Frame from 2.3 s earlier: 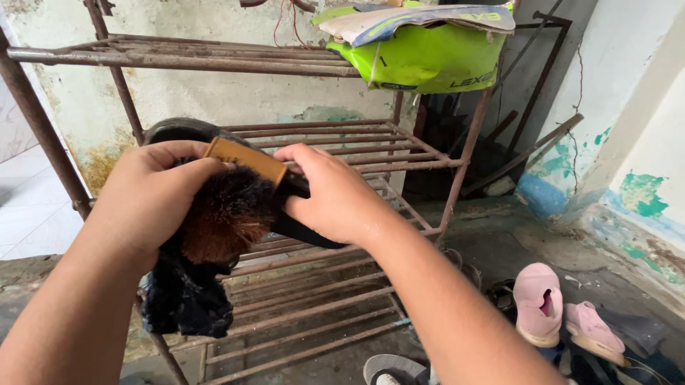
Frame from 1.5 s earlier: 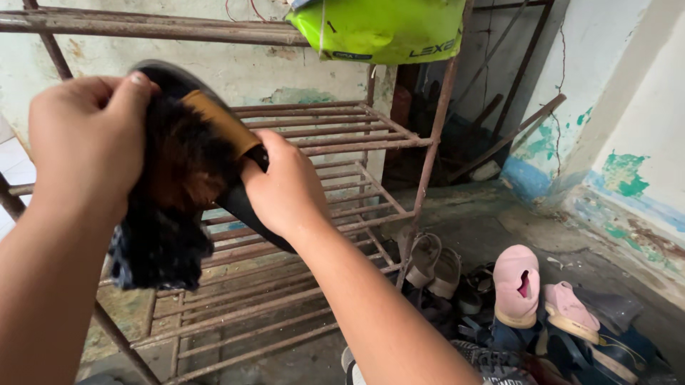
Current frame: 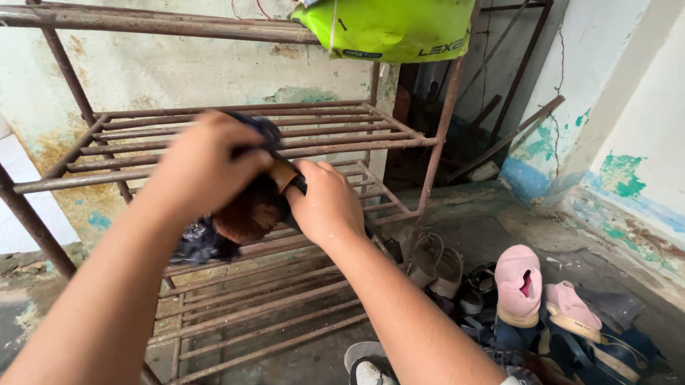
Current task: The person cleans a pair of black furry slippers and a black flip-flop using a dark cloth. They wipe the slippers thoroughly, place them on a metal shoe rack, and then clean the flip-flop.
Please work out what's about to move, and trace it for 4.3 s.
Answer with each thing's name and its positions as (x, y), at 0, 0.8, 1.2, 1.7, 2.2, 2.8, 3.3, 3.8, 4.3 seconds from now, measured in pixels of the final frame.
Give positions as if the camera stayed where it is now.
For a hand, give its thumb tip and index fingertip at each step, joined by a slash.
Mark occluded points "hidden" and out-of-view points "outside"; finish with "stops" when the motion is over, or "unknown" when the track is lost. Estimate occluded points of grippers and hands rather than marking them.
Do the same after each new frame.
black slipper with brown fur pom-pom: (270, 192) (270, 213) (273, 208) (270, 209) (279, 195) (276, 196) (279, 198) (261, 198) (273, 187)
dark patterned cloth: (203, 237) (206, 256) (208, 248) (210, 252) (210, 255) (223, 243) (230, 253) (209, 254) (213, 247)
left hand: (263, 161)/(259, 141) (262, 192)/(271, 176) (261, 187)/(272, 170) (266, 184)/(277, 171) (236, 173)/(246, 155) (245, 167)/(248, 159) (271, 167)/(271, 158) (253, 171)/(258, 160) (241, 164)/(244, 152)
right hand: (289, 187)/(295, 167) (278, 197)/(297, 184) (287, 195)/(302, 178) (283, 202)/(298, 188) (304, 186)/(310, 170) (297, 195)/(299, 177) (297, 197)/(300, 175) (278, 197)/(285, 175) (296, 186)/(301, 173)

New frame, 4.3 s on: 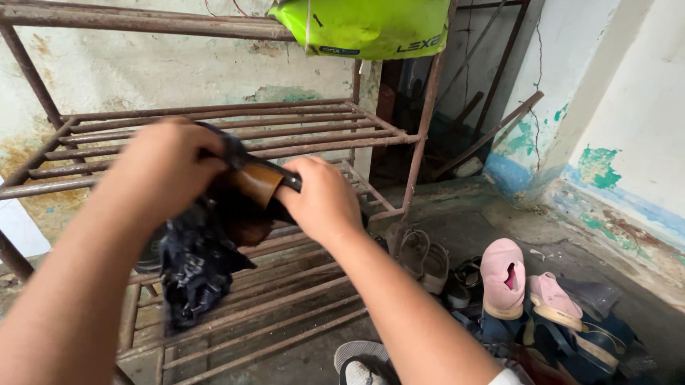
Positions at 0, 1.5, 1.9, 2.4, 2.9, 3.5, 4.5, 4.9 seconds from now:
black slipper with brown fur pom-pom: (257, 188) (241, 201) (244, 215) (264, 187) (271, 201) (279, 243) hidden hidden
dark patterned cloth: (195, 251) (180, 263) (180, 261) (195, 238) (194, 251) (208, 280) (179, 249) (166, 233)
left hand: (221, 166)/(226, 153) (204, 121)/(181, 136) (258, 149)/(229, 137) (212, 91)/(200, 87) (250, 154)/(243, 134) (267, 192)/(283, 183) (202, 151)/(210, 144) (187, 140)/(197, 132)
right hand: (280, 187)/(285, 173) (255, 204)/(260, 185) (247, 239)/(242, 172) (280, 151)/(271, 133) (297, 146)/(290, 143) (293, 168)/(283, 183) (300, 363)/(305, 348) (319, 382)/(313, 343)

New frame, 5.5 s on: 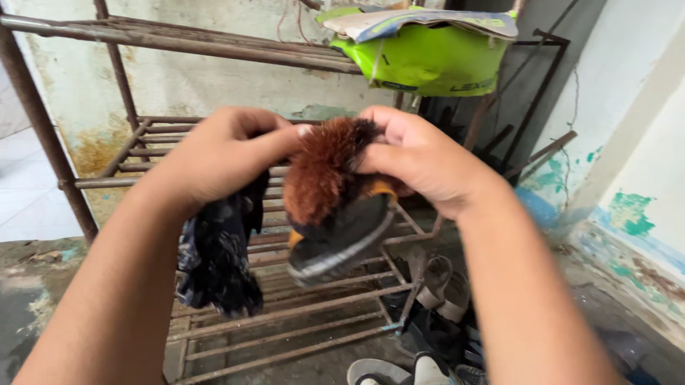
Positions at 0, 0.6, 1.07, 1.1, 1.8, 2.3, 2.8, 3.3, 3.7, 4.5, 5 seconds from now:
black slipper with brown fur pom-pom: (337, 203) (321, 167) (336, 176) (339, 181) (333, 199) (291, 221) (274, 206) (279, 211) (336, 190) (294, 230) (288, 220)
dark patterned cloth: (219, 246) (269, 250) (294, 255) (291, 255) (324, 225) (282, 290) (241, 354) (227, 368) (316, 235) (250, 329) (244, 199)
left hand: (298, 137)/(298, 149) (296, 129)/(317, 152) (312, 146)/(329, 174) (318, 151)/(325, 178) (332, 272)/(343, 227) (285, 240)/(280, 241) (280, 235)/(278, 235) (283, 244)/(282, 240) (315, 297)/(331, 248) (277, 230)/(248, 181) (274, 238)/(251, 193)
right hand: (351, 164)/(338, 141) (403, 135)/(354, 132) (379, 163)/(308, 163) (380, 166)/(307, 166) (384, 190)/(305, 188) (338, 195)/(273, 204) (329, 183)/(261, 193) (331, 192)/(260, 199) (398, 167)/(310, 161) (352, 183)/(280, 187) (306, 196)/(318, 180)

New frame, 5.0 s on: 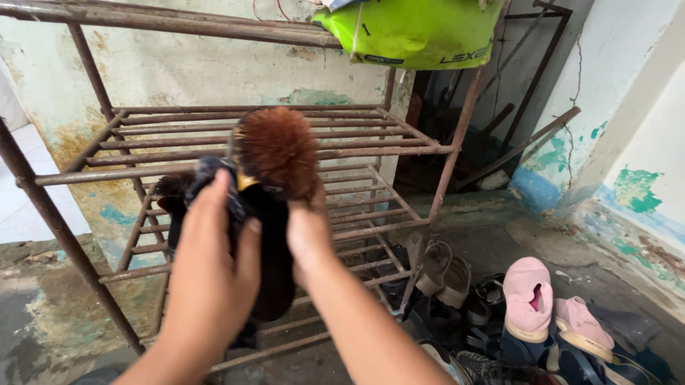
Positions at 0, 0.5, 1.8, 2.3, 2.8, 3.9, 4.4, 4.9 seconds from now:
black slipper with brown fur pom-pom: (270, 209) (290, 186) (251, 245) (257, 243) (240, 260) (247, 246) (236, 267) (233, 286)
dark patterned cloth: (214, 187) (270, 202) (191, 211) (193, 190) (160, 273) (196, 214) (143, 280) (142, 269)
left hand: (250, 227)/(222, 180) (274, 239)/(269, 202) (184, 189)/(192, 168) (199, 225)/(197, 186) (139, 178)/(166, 176) (199, 239)/(195, 206) (133, 194)/(154, 177) (140, 213)/(153, 200)
right hand: (287, 182)/(300, 165) (291, 196)/(285, 181) (256, 234)/(249, 220) (256, 224)/(259, 196) (247, 244)/(244, 218) (268, 227)/(256, 190) (244, 254)/(238, 225) (239, 267)/(226, 251)

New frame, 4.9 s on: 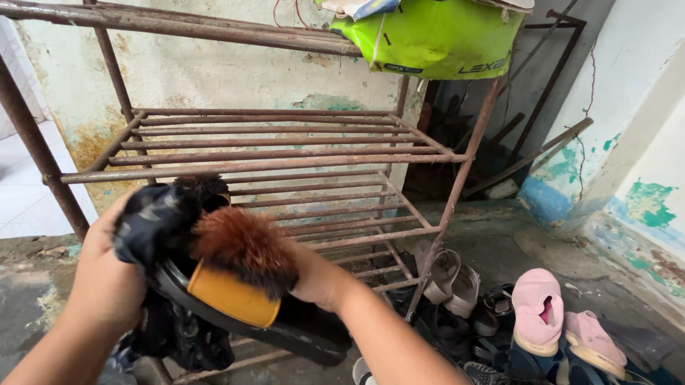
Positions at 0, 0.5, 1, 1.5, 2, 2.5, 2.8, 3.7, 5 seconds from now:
black slipper with brown fur pom-pom: (248, 287) (243, 294) (249, 294) (293, 192) (308, 158) (322, 184) (301, 223) (335, 157) (285, 164)
dark patterned cloth: (163, 267) (173, 225) (170, 210) (252, 230) (274, 283) (298, 255) (265, 288) (327, 108) (295, 291)
left hand: (163, 213)/(175, 200) (172, 234)/(172, 209) (162, 213)/(156, 195) (244, 244)/(249, 216) (309, 156)/(322, 159) (287, 150)/(286, 135) (307, 163)/(304, 136) (322, 148)/(328, 105) (277, 238)/(268, 204)
right hand: (255, 269)/(242, 252) (259, 270)/(241, 244) (280, 237)/(235, 313) (326, 165)/(270, 183) (346, 145)/(291, 158) (338, 147)/(318, 158) (318, 163)/(290, 169) (357, 142)/(325, 139) (310, 151)/(281, 168)

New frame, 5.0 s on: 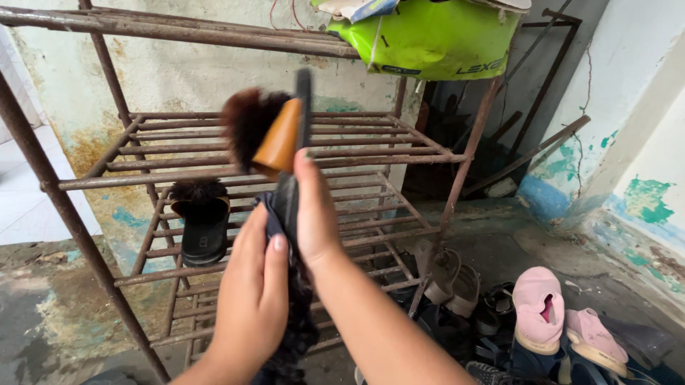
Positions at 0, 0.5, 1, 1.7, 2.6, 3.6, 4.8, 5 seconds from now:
black slipper with brown fur pom-pom: (284, 166) (277, 187) (265, 181) (292, 165) (246, 180) (228, 205) (218, 238) (214, 239)
dark patterned cloth: (294, 294) (260, 305) (248, 307) (293, 208) (282, 339) (163, 286) (276, 310) (297, 347)
left hand: (276, 241)/(267, 206) (255, 235)/(257, 205) (240, 227)/(227, 191) (274, 244)/(280, 203) (322, 248)/(266, 192) (84, 178)/(166, 187) (205, 265)/(210, 272) (198, 261)/(208, 270)
right hand: (309, 153)/(279, 170) (322, 156)/(262, 186) (317, 150)/(244, 170) (343, 142)/(259, 155) (301, 179)/(247, 191) (290, 164)/(198, 214) (274, 229)/(260, 244) (277, 280)/(290, 268)

